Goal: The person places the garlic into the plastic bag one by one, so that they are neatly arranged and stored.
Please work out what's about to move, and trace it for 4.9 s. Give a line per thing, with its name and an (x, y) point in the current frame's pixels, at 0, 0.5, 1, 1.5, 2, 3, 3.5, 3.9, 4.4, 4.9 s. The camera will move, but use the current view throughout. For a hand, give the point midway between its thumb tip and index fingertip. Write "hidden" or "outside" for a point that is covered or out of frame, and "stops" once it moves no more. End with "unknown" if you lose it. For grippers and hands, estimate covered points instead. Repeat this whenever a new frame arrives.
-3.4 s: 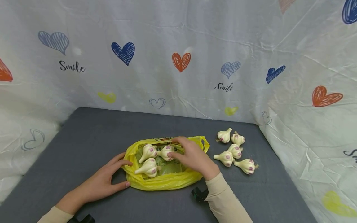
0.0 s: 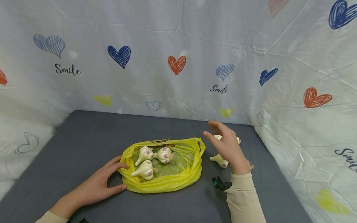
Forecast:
right hand: (205, 128) (206, 128) (207, 128) (209, 128) (221, 127) (241, 132) (239, 135) (236, 136) (231, 138) (233, 141)

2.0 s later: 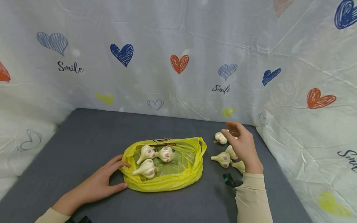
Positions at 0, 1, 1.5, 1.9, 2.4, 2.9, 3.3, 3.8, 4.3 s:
right hand: (223, 126) (243, 132) (240, 135) (238, 136) (233, 138) (234, 141) (236, 143) (237, 141) (239, 134)

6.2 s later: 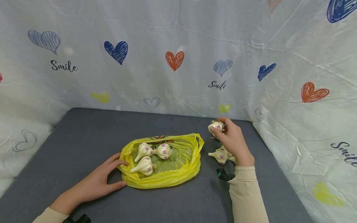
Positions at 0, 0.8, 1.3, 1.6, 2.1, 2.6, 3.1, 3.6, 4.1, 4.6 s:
white garlic bulb with purple streaks: (216, 128) (207, 129) (200, 131) (195, 133) (188, 136) (182, 141) (176, 145) (174, 146) stops
right hand: (213, 124) (202, 127) (195, 129) (190, 131) (183, 134) (176, 139) (171, 143) (169, 144) stops

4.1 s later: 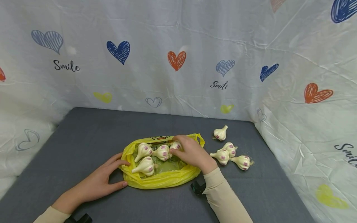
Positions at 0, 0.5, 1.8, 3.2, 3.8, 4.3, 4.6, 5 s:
white garlic bulb with purple streaks: (220, 134) (220, 134) (220, 134) (220, 134) (220, 134) (222, 135) (218, 139) (217, 140)
right hand: (169, 145) (169, 145) (182, 135) (209, 126) (213, 127) (216, 129) (214, 133) (212, 135)

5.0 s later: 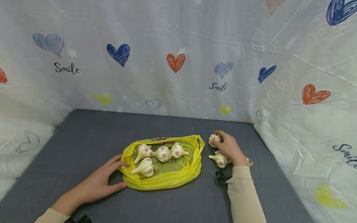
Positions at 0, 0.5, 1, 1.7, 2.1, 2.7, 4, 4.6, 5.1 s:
white garlic bulb with purple streaks: (215, 141) (214, 141) (215, 140) (216, 136) (216, 134) (211, 134) (197, 139) (192, 144) (191, 146)
right hand: (211, 136) (212, 136) (213, 136) (214, 133) (213, 131) (208, 133) (193, 139) (188, 144) (187, 146)

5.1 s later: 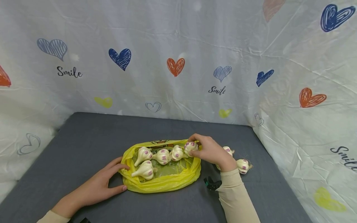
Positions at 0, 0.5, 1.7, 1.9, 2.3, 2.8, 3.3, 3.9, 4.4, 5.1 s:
right hand: (187, 149) (185, 151) (188, 146) (191, 145) (197, 141) (206, 141) (214, 143) (219, 145) (222, 147) unknown

